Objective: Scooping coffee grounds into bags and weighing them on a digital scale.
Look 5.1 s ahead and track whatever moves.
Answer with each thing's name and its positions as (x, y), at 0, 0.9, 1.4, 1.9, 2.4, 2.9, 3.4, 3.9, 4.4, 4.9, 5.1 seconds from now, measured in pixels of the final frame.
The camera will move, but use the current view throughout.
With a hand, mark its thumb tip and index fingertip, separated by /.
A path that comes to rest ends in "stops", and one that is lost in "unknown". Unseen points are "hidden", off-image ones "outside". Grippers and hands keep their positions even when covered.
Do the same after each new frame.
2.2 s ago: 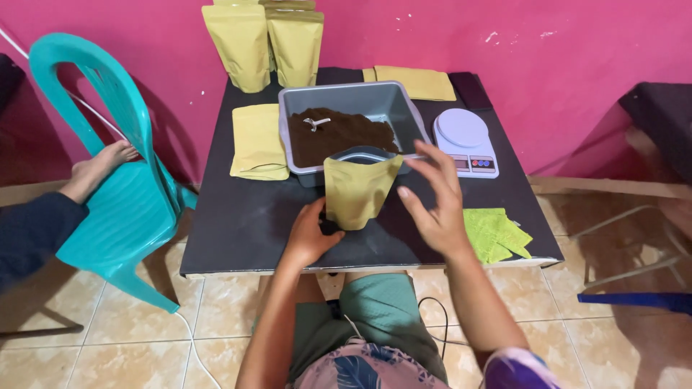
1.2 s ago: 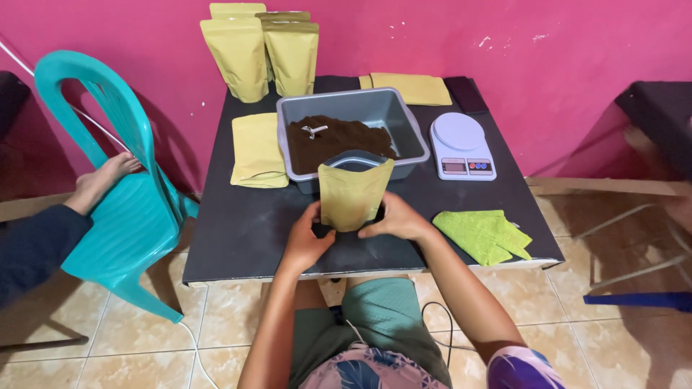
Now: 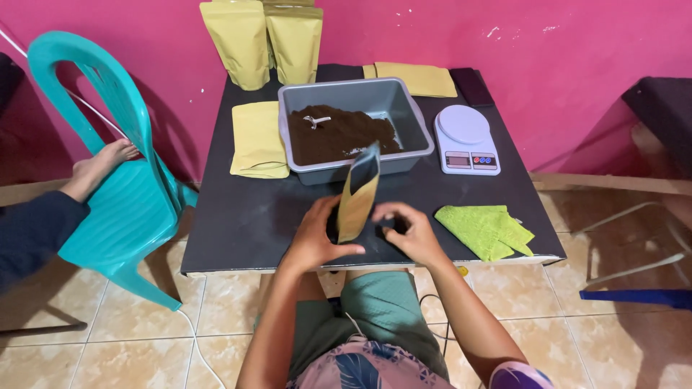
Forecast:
open yellow stand-up pouch: (359, 197) (362, 189) (351, 209) (385, 160) (373, 189) (360, 205) (422, 156) (369, 188) (363, 208) (417, 157) (412, 162)
left hand: (364, 253)/(343, 196) (327, 218)/(312, 183) (357, 248)/(341, 208) (348, 229)/(318, 183) (349, 225)/(326, 218) (356, 248)/(335, 201) (335, 215)/(319, 185) (358, 239)/(338, 211) (340, 240)/(350, 204) (332, 230)/(338, 194) (330, 228)/(334, 194)
right hand: (382, 233)/(374, 213) (369, 224)/(367, 203) (382, 237)/(380, 204) (375, 206)/(382, 175) (380, 239)/(385, 196) (368, 248)/(379, 196) (386, 204)/(400, 166) (383, 233)/(392, 192) (366, 255)/(372, 199) (390, 200)/(398, 171) (386, 206)/(395, 179)

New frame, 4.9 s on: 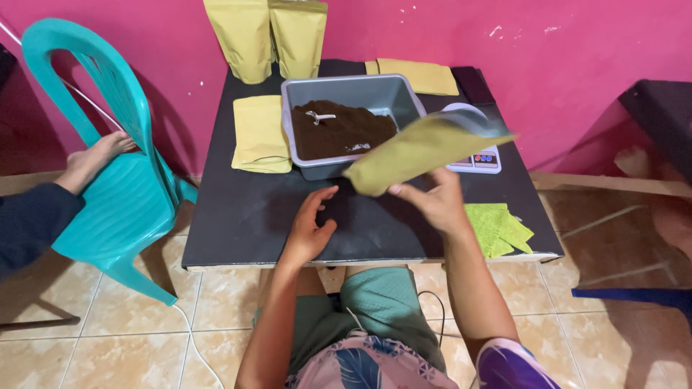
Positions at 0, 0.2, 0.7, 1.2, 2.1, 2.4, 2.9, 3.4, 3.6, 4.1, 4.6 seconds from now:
open yellow stand-up pouch: (419, 151) (413, 157) (350, 198) (376, 185) (358, 200) (359, 201) (421, 157) (348, 200) (360, 202) (412, 152) (375, 180)
left hand: (331, 224)/(338, 188) (330, 222)/(334, 187) (362, 244)/(346, 202) (352, 227)/(331, 184) (358, 243)/(347, 208) (342, 240)/(344, 195) (337, 229)/(323, 176) (360, 237)/(342, 197) (360, 242)/(345, 208) (354, 226)/(333, 185) (354, 230)/(337, 201)
right hand: (392, 194)/(400, 165) (387, 201)/(396, 174) (386, 234)/(375, 208) (370, 225)/(374, 198) (377, 229)/(390, 184) (360, 242)/(363, 211) (383, 201)/(406, 160) (391, 228)/(379, 208) (368, 241)/(379, 192) (382, 206)/(398, 168) (368, 222)/(383, 187)

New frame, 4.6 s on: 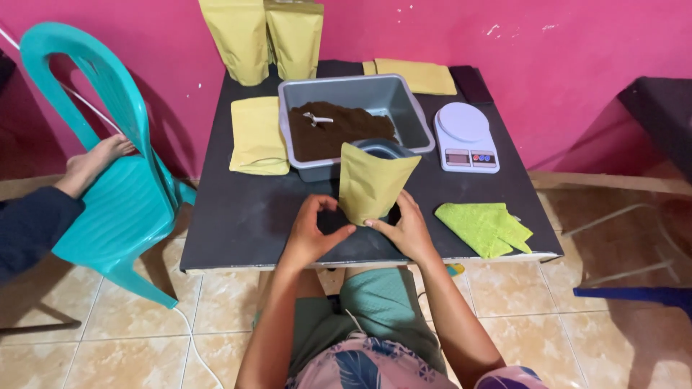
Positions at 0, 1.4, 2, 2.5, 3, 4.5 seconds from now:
open yellow stand-up pouch: (373, 183) (356, 178) (366, 202) (376, 180) (373, 180) (376, 188)
left hand: (353, 233)/(335, 203) (353, 234)/(334, 195) (347, 241)/(344, 210) (343, 231)/(339, 195) (351, 232)/(345, 206) (367, 235)/(338, 197)
right hand: (366, 224)/(381, 189) (365, 226)/(378, 190) (360, 243)/(377, 190) (373, 220)/(386, 180) (363, 224)/(380, 198) (375, 229)/(389, 196)

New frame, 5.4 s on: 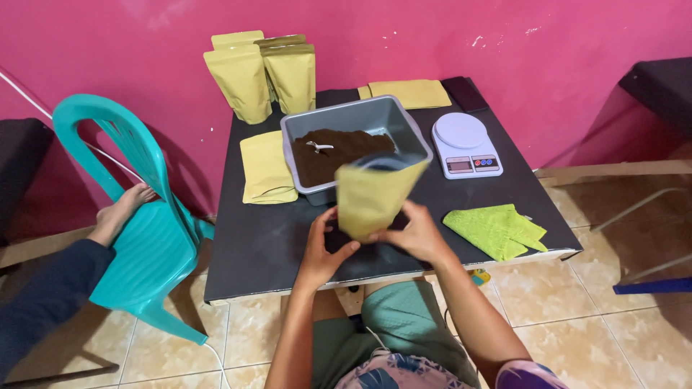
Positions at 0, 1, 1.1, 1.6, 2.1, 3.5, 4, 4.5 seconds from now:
open yellow stand-up pouch: (374, 198) (357, 225) (359, 225) (366, 210) (360, 204) (432, 144) (371, 208) (368, 209)
left hand: (361, 247)/(337, 209) (360, 261)/(350, 223) (354, 262)/(347, 221) (354, 249)/(326, 205) (355, 246)/(333, 210) (376, 260)/(350, 208) (386, 243)/(355, 216) (386, 245)/(354, 217)
right hand: (373, 241)/(378, 209) (368, 264)/(370, 211) (370, 260)/(369, 228) (372, 241)/(370, 218) (382, 221)/(374, 216) (452, 157)/(451, 163) (457, 173)/(473, 157) (456, 175)/(469, 161)

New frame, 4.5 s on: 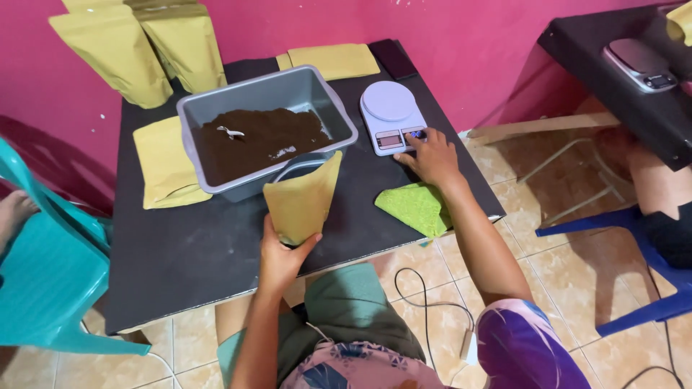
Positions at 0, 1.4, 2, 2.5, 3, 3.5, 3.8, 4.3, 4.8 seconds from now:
open yellow stand-up pouch: (302, 202) (409, 74) (302, 206) (305, 206) (308, 206) (318, 213) (325, 217) (312, 195) (314, 198)
left hand: (323, 239)/(287, 211) (328, 247)/(297, 205) (326, 242)/(290, 212) (325, 240)/(289, 208) (325, 239)/(291, 206) (325, 240)/(297, 215) (328, 242)/(307, 210) (326, 225)/(293, 196) (329, 237)/(296, 206)
right hand: (395, 154)/(408, 138) (433, 78)/(425, 80) (381, 158)/(404, 139) (382, 154)/(406, 139) (388, 151)/(405, 138) (415, 74)/(412, 58) (397, 73)/(394, 62) (380, 150)/(359, 133) (344, 188)/(337, 200)

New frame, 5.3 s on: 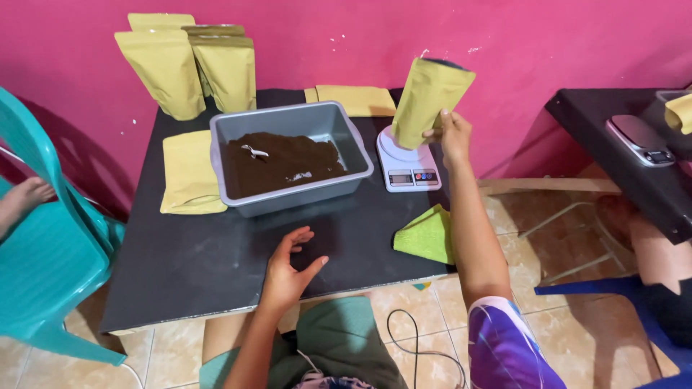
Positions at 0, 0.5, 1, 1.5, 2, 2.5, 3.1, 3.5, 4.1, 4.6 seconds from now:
open yellow stand-up pouch: (429, 103) (421, 105) (421, 105) (421, 105) (436, 99) (288, 211) (295, 254) (296, 259) (301, 267) (300, 271)
right hand: (447, 111)/(439, 114) (480, 126)/(476, 130) (456, 142)/(457, 148) (437, 140)/(441, 115) (441, 115)/(437, 113) (320, 216)/(318, 222) (315, 230)/(335, 234) (316, 236)/(336, 240) (338, 257)/(355, 254) (341, 255)/(362, 256)

